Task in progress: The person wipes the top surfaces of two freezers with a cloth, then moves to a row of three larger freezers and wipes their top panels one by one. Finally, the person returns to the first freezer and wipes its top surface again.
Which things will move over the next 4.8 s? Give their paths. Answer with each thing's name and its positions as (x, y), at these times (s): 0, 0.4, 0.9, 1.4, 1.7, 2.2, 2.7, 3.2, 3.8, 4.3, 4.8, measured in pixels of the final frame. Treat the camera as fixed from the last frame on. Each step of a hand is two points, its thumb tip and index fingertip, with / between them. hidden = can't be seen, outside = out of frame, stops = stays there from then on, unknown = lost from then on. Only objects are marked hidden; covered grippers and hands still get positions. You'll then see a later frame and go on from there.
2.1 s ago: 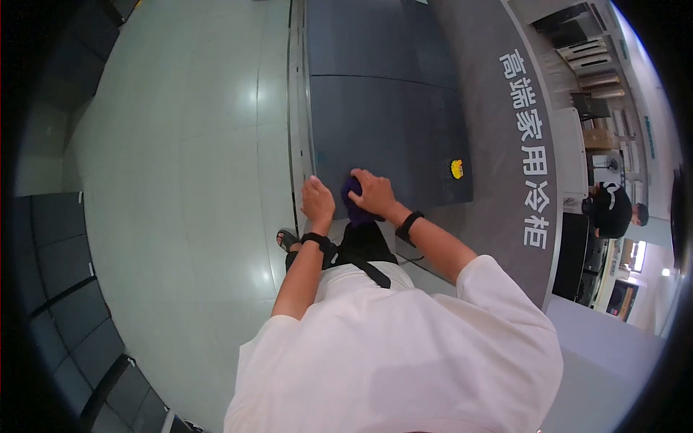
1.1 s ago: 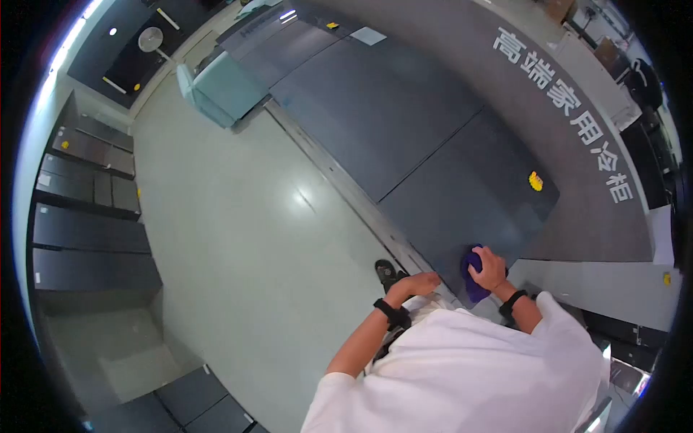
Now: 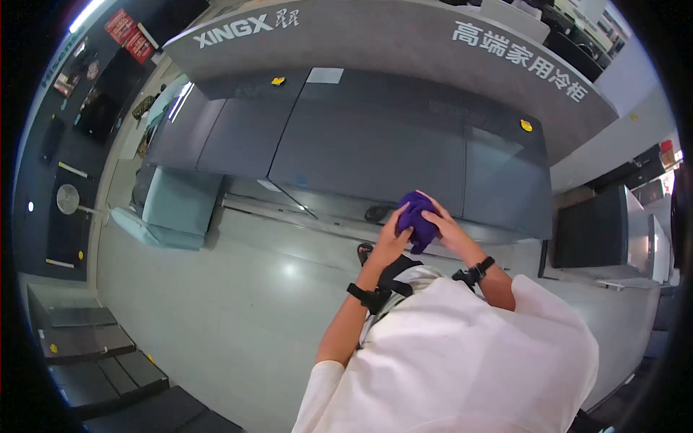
purple cloth: (418, 220) (356, 181) (403, 160) (381, 112) (354, 95) (386, 104) (453, 133) (384, 155) (353, 161) (387, 107) (401, 85)
left hand: (411, 230)/(409, 206) (350, 193)/(347, 178) (343, 145)/(340, 128) (304, 128)/(296, 120) (302, 126)/(297, 120) (302, 128)/(297, 121) (304, 127)/(298, 121) (305, 129)/(300, 122) (282, 139)/(285, 127) (283, 138)/(283, 125) unknown
right hand: (425, 211)/(418, 193) (360, 159)/(354, 148) (398, 152)/(407, 144) (371, 117)/(366, 106) (340, 102)/(336, 98) (372, 110)/(372, 104) (449, 132)/(449, 129) (367, 157)/(371, 151) (341, 156)/(345, 152) (379, 105)/(383, 102) (398, 87)/(403, 81)

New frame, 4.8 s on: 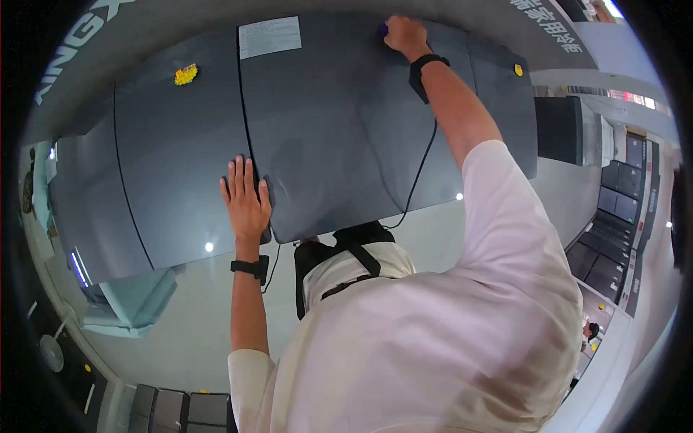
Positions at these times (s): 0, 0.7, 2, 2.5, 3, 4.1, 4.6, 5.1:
purple cloth: (390, 31) (434, 182) (382, 230) (419, 219) (306, 254) (155, 245) (218, 218) (245, 207)
right hand: (386, 35)/(391, 25) (436, 192)/(435, 178) (380, 243)/(382, 221) (413, 226)/(421, 209) (319, 264)/(299, 239) (323, 257)/(321, 257) (287, 273)/(283, 266) (281, 269)/(277, 258)

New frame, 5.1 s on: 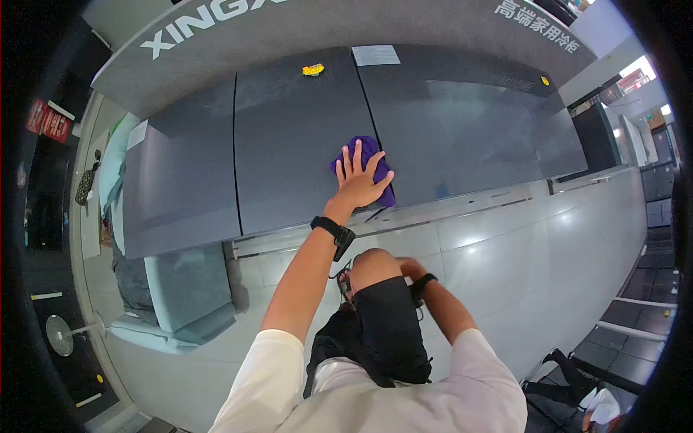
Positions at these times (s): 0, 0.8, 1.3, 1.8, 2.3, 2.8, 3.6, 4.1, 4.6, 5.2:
purple cloth: (364, 168) (277, 197) (295, 199) (231, 200) (230, 201) (220, 203) (248, 213) (287, 179) (269, 154) (237, 147)
left hand: (393, 175)/(381, 152) (298, 211)/(286, 184) (315, 214)/(307, 189) (243, 197)/(224, 183) (246, 194)/(225, 181) (237, 201)/(219, 186) (270, 223)/(244, 189) (197, 218)/(193, 208) (166, 213)/(158, 216) (166, 214)/(158, 217)
right hand: (377, 273)/(372, 266) (385, 281)/(383, 279) (386, 280)/(381, 276) (391, 280)/(385, 280) (388, 267)/(379, 266) (406, 260)/(400, 262) (272, 243)/(259, 206) (303, 184)/(294, 168) (281, 159)/(274, 142) (238, 162)/(239, 140)

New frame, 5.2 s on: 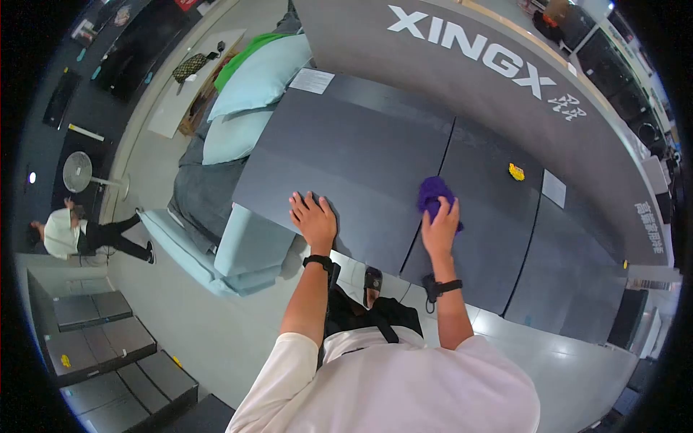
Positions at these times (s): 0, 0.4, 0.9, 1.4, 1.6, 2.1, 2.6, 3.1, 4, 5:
purple cloth: (436, 200) (446, 176) (438, 181) (426, 153) (447, 141) (428, 129) (379, 126) (373, 115) (378, 92) (361, 97)
right hand: (428, 212)/(443, 197) (441, 185)/(453, 169) (435, 186)/(446, 171) (425, 164)/(425, 142) (442, 143)/(445, 125) (422, 130)/(425, 112) (375, 137)/(365, 120) (359, 126)/(353, 112) (371, 97)/(368, 94) (354, 107)/(347, 101)

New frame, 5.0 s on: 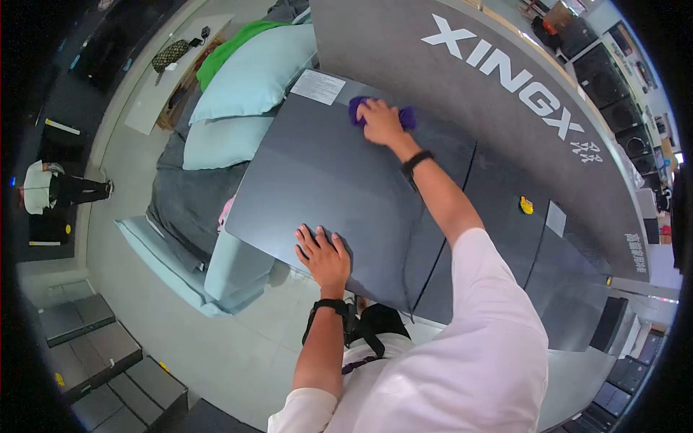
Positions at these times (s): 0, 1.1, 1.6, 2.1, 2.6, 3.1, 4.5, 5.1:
purple cloth: (378, 114) (345, 206) (436, 207) (336, 236) (415, 297) (320, 255) (331, 208) (423, 288)
left hand: (334, 238)/(317, 229) (333, 235)/(316, 226) (334, 237)/(318, 227) (316, 240)/(313, 227) (307, 245)/(309, 232) (249, 186)/(247, 179) (245, 194)/(239, 189) (250, 188)/(240, 179)
right hand: (370, 125)/(362, 117) (331, 229)/(326, 213) (433, 200)/(442, 186) (317, 246)/(327, 230) (406, 293)/(424, 284) (303, 268)/(309, 252) (310, 208)/(321, 199) (406, 281)/(422, 281)

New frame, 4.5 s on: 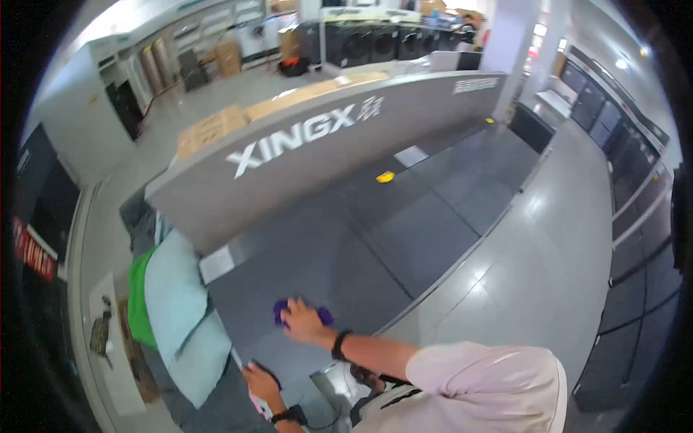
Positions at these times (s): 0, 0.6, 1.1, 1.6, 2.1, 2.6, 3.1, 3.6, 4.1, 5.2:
purple cloth: (298, 314) (394, 283) (311, 360) (364, 309) (378, 306) (390, 296) (386, 300) (379, 309) (356, 334) (402, 284)
left hand: (249, 364)/(243, 368) (248, 361)/(237, 364) (249, 364)/(243, 367) (361, 368)/(359, 366) (372, 337)/(374, 343) (362, 351)/(368, 357) (362, 360)/(366, 358) (359, 358)/(361, 356) (361, 355)/(365, 353) (379, 343)/(384, 344)
right hand: (288, 327)/(287, 316) (382, 293)/(388, 282) (318, 377)/(312, 364) (360, 315)/(364, 304) (371, 316)/(376, 305) (385, 300)/(391, 290) (380, 306)/(383, 295) (375, 314)/(376, 304) (358, 337)/(356, 326) (398, 284)/(401, 276)

